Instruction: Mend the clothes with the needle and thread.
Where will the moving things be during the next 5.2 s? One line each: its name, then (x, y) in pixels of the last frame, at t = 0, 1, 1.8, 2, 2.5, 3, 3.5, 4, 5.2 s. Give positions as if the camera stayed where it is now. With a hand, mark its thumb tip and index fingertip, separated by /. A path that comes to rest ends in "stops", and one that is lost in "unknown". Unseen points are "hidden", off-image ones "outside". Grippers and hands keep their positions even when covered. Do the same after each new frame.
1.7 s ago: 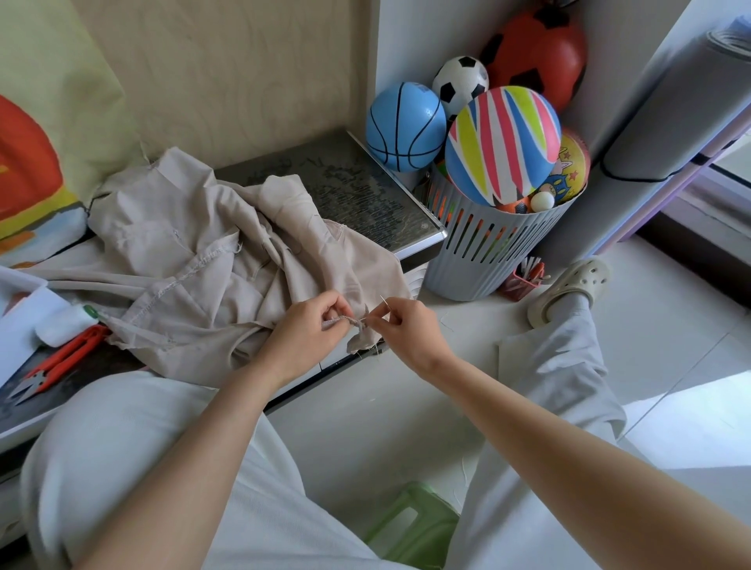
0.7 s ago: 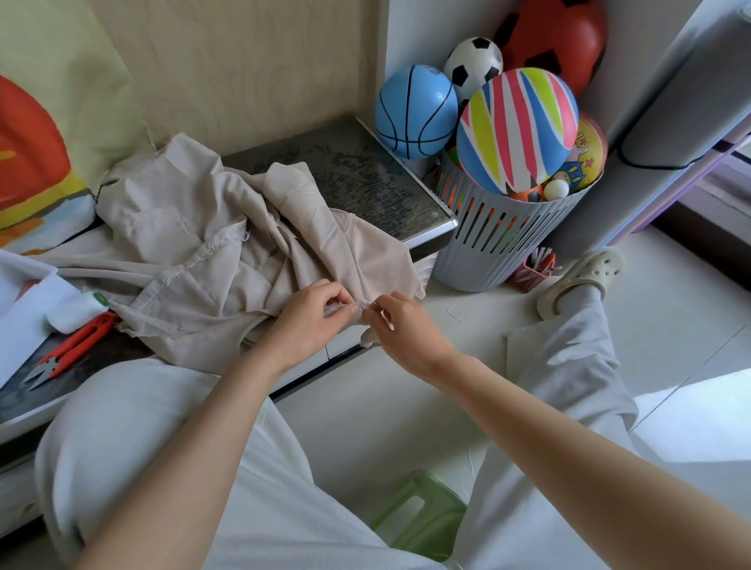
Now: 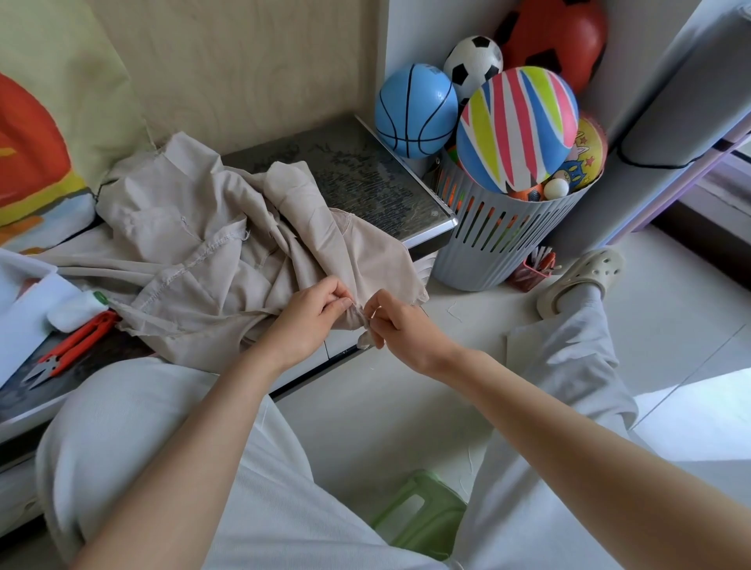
sewing needle with white thread: (374, 313) (361, 306) (367, 287) (372, 285) (351, 278) (343, 275) (375, 273) (377, 297) (383, 282)
left hand: (349, 297)/(350, 307) (347, 292)/(351, 302) (342, 277)/(346, 282) (342, 277)/(345, 282) (345, 281)/(348, 289) (348, 287)/(357, 290) (340, 277)/(345, 284) (346, 282)/(349, 289) (350, 285)/(353, 292)
right hand: (381, 317)/(367, 319) (376, 307)/(367, 311) (370, 285)/(363, 295) (377, 285)/(367, 279) (369, 279)/(358, 283) (346, 281)/(339, 281) (381, 288)/(372, 298) (374, 302)/(379, 304) (358, 298)/(361, 297)

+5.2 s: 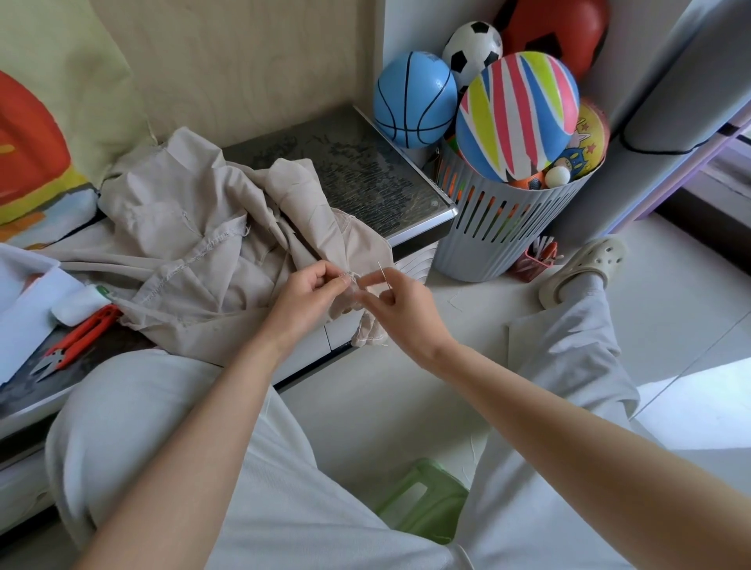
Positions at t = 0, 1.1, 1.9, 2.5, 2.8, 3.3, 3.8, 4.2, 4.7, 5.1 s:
sewing needle with white thread: (383, 273) (386, 307) (383, 299) (385, 348) (390, 302) (379, 307) (395, 284) (417, 283) (411, 279) (390, 297)
left hand: (349, 276)/(352, 283) (347, 277)/(351, 280) (347, 276)/(350, 282) (347, 274)/(349, 280) (348, 275)/(352, 280) (345, 273)/(348, 279) (351, 280)/(355, 287) (356, 301)/(356, 292) (356, 300)/(355, 300) (361, 303)/(357, 299)
right hand: (358, 289)/(361, 288) (374, 323)/(377, 323) (364, 313)/(367, 309) (379, 372)/(385, 370) (368, 326)/(372, 313) (368, 320)/(374, 331) (379, 293)/(382, 297) (409, 288)/(405, 288) (404, 290)/(400, 283) (371, 302)/(374, 306)

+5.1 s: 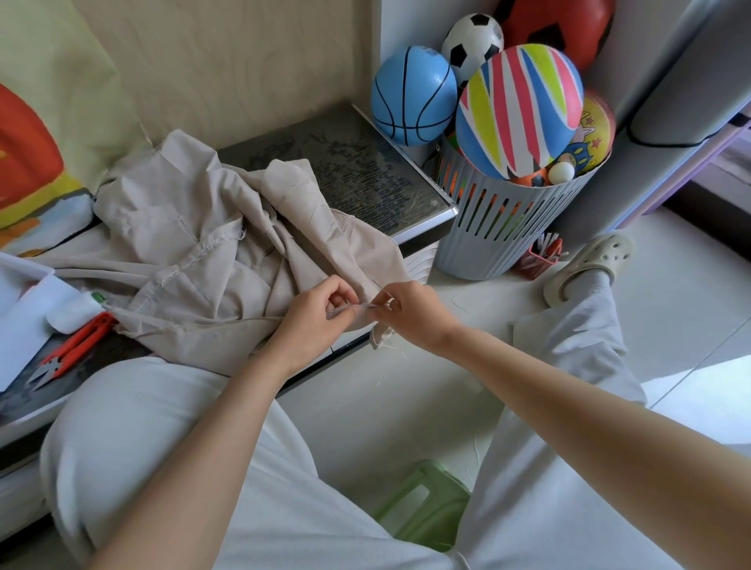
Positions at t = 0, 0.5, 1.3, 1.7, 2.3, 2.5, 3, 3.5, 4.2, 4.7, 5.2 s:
sewing needle with white thread: (388, 300) (389, 281) (381, 297) (380, 296) (363, 297) (362, 296) (363, 294) (363, 286) (408, 271) (430, 307) (393, 302)
left hand: (359, 306)/(354, 303) (359, 304)/(354, 303) (351, 296)/(349, 298) (351, 298)/(349, 298) (354, 299)/(352, 297) (348, 294)/(350, 294) (355, 301)/(360, 301) (354, 300)/(362, 297) (359, 316)/(353, 319) (360, 305)/(360, 308) (357, 304)/(358, 308)
right hand: (369, 306)/(372, 310) (376, 303)/(382, 304) (391, 309)/(375, 313) (387, 314)/(368, 321) (372, 309)/(363, 316) (362, 307)/(355, 314) (362, 295)/(367, 288) (367, 280)/(371, 308) (416, 271)/(412, 277) (429, 319)/(430, 321) (384, 316)/(383, 329)

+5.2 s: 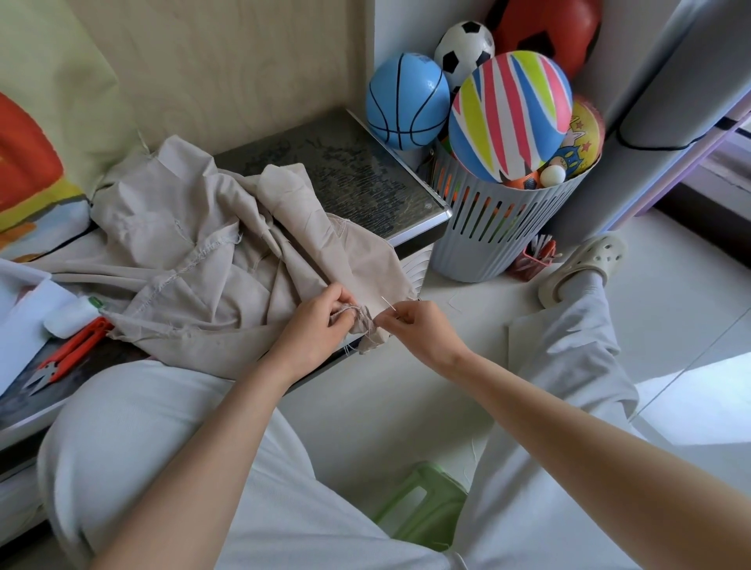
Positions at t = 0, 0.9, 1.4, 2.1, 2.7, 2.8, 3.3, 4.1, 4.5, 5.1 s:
sewing needle with white thread: (388, 303) (423, 309) (396, 296) (429, 313) (381, 296) (393, 295) (394, 300) (419, 303) (384, 288) (376, 291)
right hand: (379, 318)/(379, 331) (417, 317)/(417, 327) (387, 308)/(381, 300) (431, 335)/(442, 339) (370, 310)/(370, 321) (382, 311)/(379, 318) (388, 315)/(381, 305) (415, 319)/(415, 325) (387, 289)/(378, 299) (374, 310)/(371, 321)

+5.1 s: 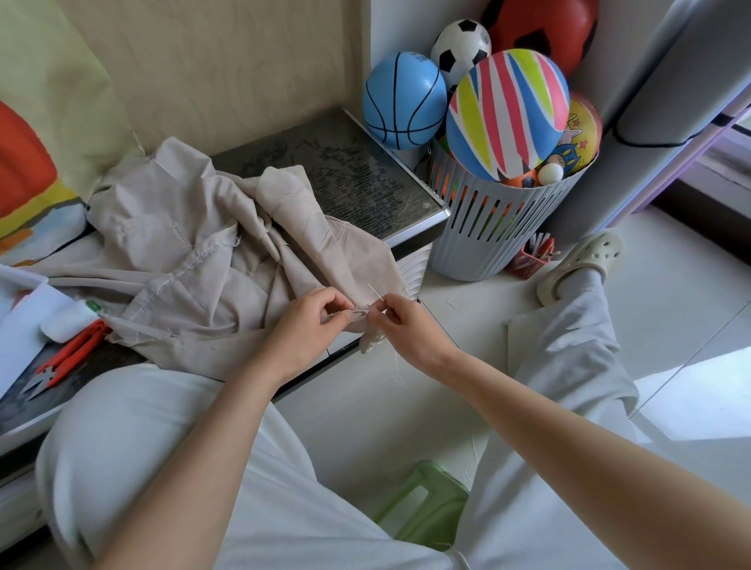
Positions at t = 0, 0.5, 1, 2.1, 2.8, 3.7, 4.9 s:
sewing needle with white thread: (375, 291) (370, 297) (370, 311) (353, 302) (368, 306) (349, 298) (418, 340)
left hand: (350, 310)/(354, 313) (352, 309)/(350, 312) (345, 298)/(345, 305) (351, 300)/(355, 303) (351, 302)/(357, 305) (349, 303)/(358, 307) (336, 287)/(335, 294)
right hand: (373, 310)/(370, 322) (367, 313)/(368, 326) (379, 313)/(370, 319) (364, 306)/(361, 320) (369, 310)/(371, 302) (356, 310)/(341, 299) (418, 344)/(416, 343)

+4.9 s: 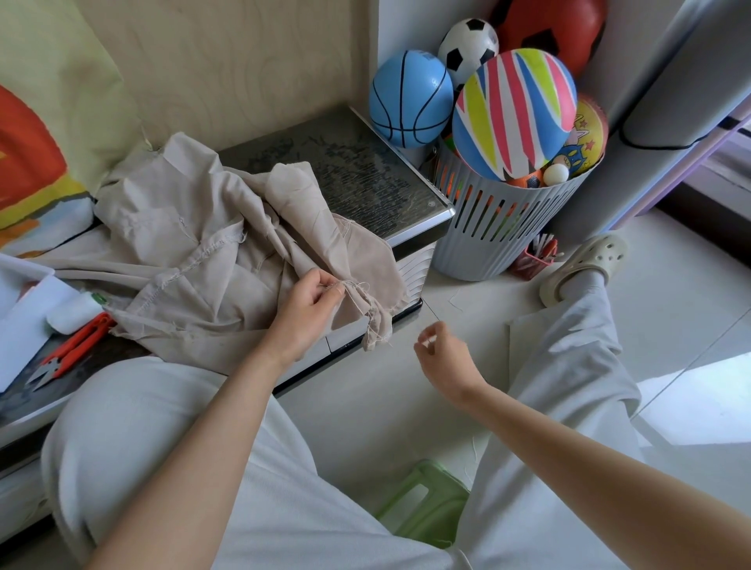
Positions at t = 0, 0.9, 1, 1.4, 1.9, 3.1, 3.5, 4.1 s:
sewing needle with white thread: (421, 338) (400, 353) (407, 363) (388, 295) (379, 322) (370, 288) (383, 333) (378, 295)
left hand: (341, 284)/(340, 291) (342, 287)/(342, 294) (343, 287)/(342, 294) (347, 289)/(346, 296) (346, 286)/(345, 293) (349, 287)/(350, 295) (346, 287)/(344, 297) (360, 300)/(355, 307)
right hand: (421, 342)/(419, 341) (400, 360)/(396, 371) (411, 374)/(406, 381) (374, 306)/(375, 306) (372, 332)/(376, 346) (363, 298)/(361, 304) (376, 344)/(378, 350) (365, 304)/(373, 321)

